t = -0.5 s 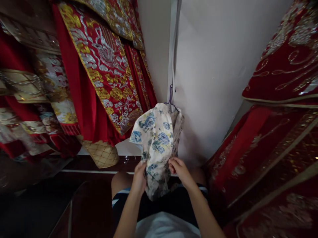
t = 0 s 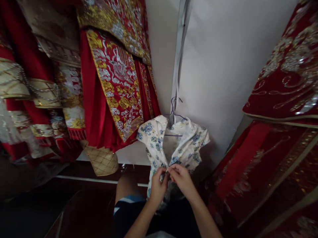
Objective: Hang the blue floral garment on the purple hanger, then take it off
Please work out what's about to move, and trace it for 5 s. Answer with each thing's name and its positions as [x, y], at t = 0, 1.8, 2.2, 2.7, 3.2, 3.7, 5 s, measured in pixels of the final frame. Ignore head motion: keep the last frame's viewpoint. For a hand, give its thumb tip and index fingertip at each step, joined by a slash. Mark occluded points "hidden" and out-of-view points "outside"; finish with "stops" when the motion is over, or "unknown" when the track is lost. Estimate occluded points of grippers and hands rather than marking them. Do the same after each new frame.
white and blue floral garment: [171, 151] [175, 166] [174, 180] [173, 174] [163, 168] [166, 168] [172, 156]
left hand: [169, 175]/[171, 174] [156, 155]/[155, 158] [179, 160]/[180, 162] [157, 183]/[152, 186] [141, 158]/[138, 162] [152, 129]/[154, 125] [152, 117]/[152, 114]
right hand: [168, 167]/[169, 172] [192, 166]/[193, 172] [183, 162]/[169, 166] [182, 152]/[180, 149] [176, 137]/[176, 138] [178, 138]/[180, 143] [197, 126]/[190, 127]

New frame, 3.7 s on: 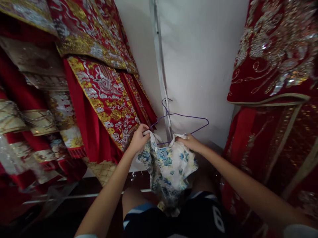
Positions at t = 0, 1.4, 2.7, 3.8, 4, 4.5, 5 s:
white and blue floral garment: [167, 169] [173, 156] [139, 202] [176, 157] [171, 153] [173, 156] [170, 155]
purple wire hanger: [170, 122] [170, 122] [137, 151] [177, 114] [167, 114] [172, 122] [172, 122]
left hand: [149, 134]/[150, 129] [147, 122]/[147, 119] [150, 123]/[162, 139] [138, 152]/[153, 151] [155, 162]/[156, 158] [169, 182]/[165, 175] [170, 184]/[164, 175]
right hand: [175, 138]/[178, 142] [191, 122]/[186, 124] [190, 147]/[190, 157] [218, 129]/[218, 132] [207, 121]/[205, 124] [194, 157]/[195, 157] [177, 162]/[180, 169]

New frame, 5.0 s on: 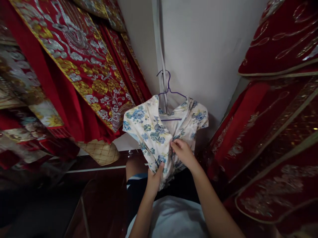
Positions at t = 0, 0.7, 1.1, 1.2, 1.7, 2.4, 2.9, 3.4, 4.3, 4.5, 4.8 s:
white and blue floral garment: [165, 136] [165, 135] [165, 135] [167, 135] [170, 130] [176, 131] [172, 131] [168, 136] [183, 169] [188, 150] [162, 142]
left hand: [164, 162]/[158, 154] [167, 165]/[162, 158] [155, 163]/[143, 157] [162, 159]/[153, 152] [176, 154]/[178, 158] [173, 132]/[175, 125] [142, 92]/[144, 95] unknown
right hand: [171, 142]/[174, 149] [172, 144]/[174, 146] [179, 144]/[180, 148] [177, 145]/[178, 149] [174, 130]/[174, 133] [180, 105]/[180, 107] [173, 121]/[175, 125] [180, 134]/[181, 138] [192, 160]/[182, 156] [197, 134]/[196, 129] [174, 117]/[173, 114]

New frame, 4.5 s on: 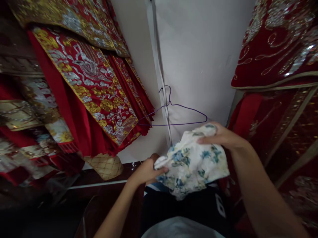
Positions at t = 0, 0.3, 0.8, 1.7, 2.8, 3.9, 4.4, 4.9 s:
white and blue floral garment: [191, 162] [165, 153] [161, 152] [176, 148] [176, 147] [139, 177] [149, 162] [161, 145]
purple wire hanger: [171, 112] [171, 112] [171, 112] [171, 112] [171, 112] [133, 122] [142, 110] [156, 104]
left hand: [167, 170]/[161, 173] [145, 151]/[140, 155] [140, 136]/[139, 142] [157, 114]/[159, 111] [148, 118]/[146, 119] [154, 102]/[159, 113] unknown
right hand: [199, 145]/[198, 140] [176, 128]/[175, 125] [174, 126]/[173, 126] [198, 122]/[199, 116] [210, 112]/[199, 114] [183, 130]/[177, 130] [185, 104]/[183, 107] [200, 103]/[199, 105]

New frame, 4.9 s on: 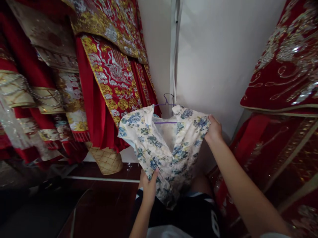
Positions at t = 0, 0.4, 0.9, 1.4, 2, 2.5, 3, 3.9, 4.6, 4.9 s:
white and blue floral garment: [165, 149] [171, 148] [169, 155] [168, 155] [170, 157] [168, 156] [172, 152] [178, 147] [166, 149] [170, 158]
purple wire hanger: [166, 109] [177, 109] [174, 118] stops
right hand: [208, 114]/[207, 116] [218, 118]/[216, 121] [189, 164]/[188, 166] [175, 168]/[177, 174] [179, 166]/[181, 174] [179, 167]/[180, 173] [177, 163]/[177, 169] [186, 124]/[184, 129] [175, 150]/[178, 153] [183, 162]/[183, 166]

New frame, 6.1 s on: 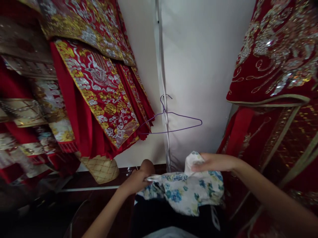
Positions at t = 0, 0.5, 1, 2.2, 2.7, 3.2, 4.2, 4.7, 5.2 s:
white and blue floral garment: [184, 187] [163, 167] [168, 161] [172, 154] [174, 151] [171, 151] [152, 175] [139, 192] [170, 149]
purple wire hanger: [167, 120] [167, 120] [167, 120] [167, 120] [167, 120] [167, 120] [146, 141] [138, 149] [175, 107]
left hand: [151, 182]/[150, 185] [135, 164]/[131, 171] [139, 141]/[142, 146] [151, 122]/[150, 127] [145, 122]/[144, 127] [138, 131]/[137, 136] unknown
right hand: [196, 174]/[192, 172] [173, 134]/[171, 131] [181, 136]/[183, 141] [197, 126]/[197, 119] unknown

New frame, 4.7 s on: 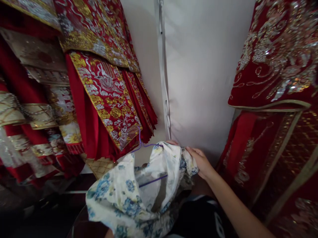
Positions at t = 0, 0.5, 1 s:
white and blue floral garment: [142, 195] [173, 152] [172, 159]
purple wire hanger: [142, 152] [178, 111] [170, 120]
right hand: [186, 148]/[184, 154] [217, 124]/[214, 127] [205, 143]/[211, 140]

